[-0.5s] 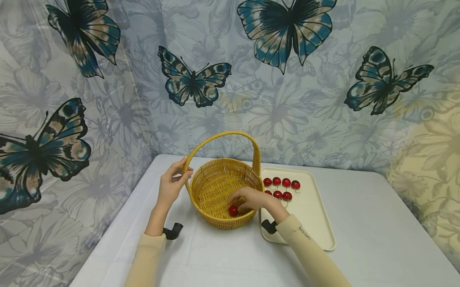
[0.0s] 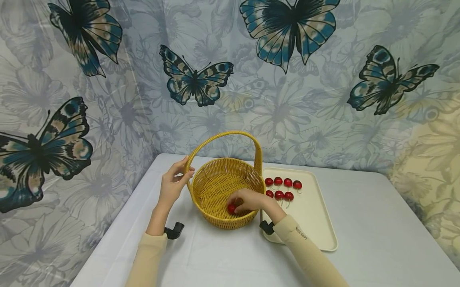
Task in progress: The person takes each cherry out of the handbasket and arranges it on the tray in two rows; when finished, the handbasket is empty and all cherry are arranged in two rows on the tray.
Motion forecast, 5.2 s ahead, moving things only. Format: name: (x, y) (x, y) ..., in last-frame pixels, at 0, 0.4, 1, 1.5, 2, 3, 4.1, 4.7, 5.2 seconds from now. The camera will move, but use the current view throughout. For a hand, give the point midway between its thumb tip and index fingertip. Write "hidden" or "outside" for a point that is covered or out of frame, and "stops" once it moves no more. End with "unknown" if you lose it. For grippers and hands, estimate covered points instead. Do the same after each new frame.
red cherry: (231, 208) (230, 202) (232, 193) (238, 188) (247, 184) (271, 184) (291, 193) (302, 197) (302, 200)
right hand: (237, 210) (235, 204) (236, 196) (241, 192) (253, 185) (277, 185) (297, 193) (307, 196) (308, 201)

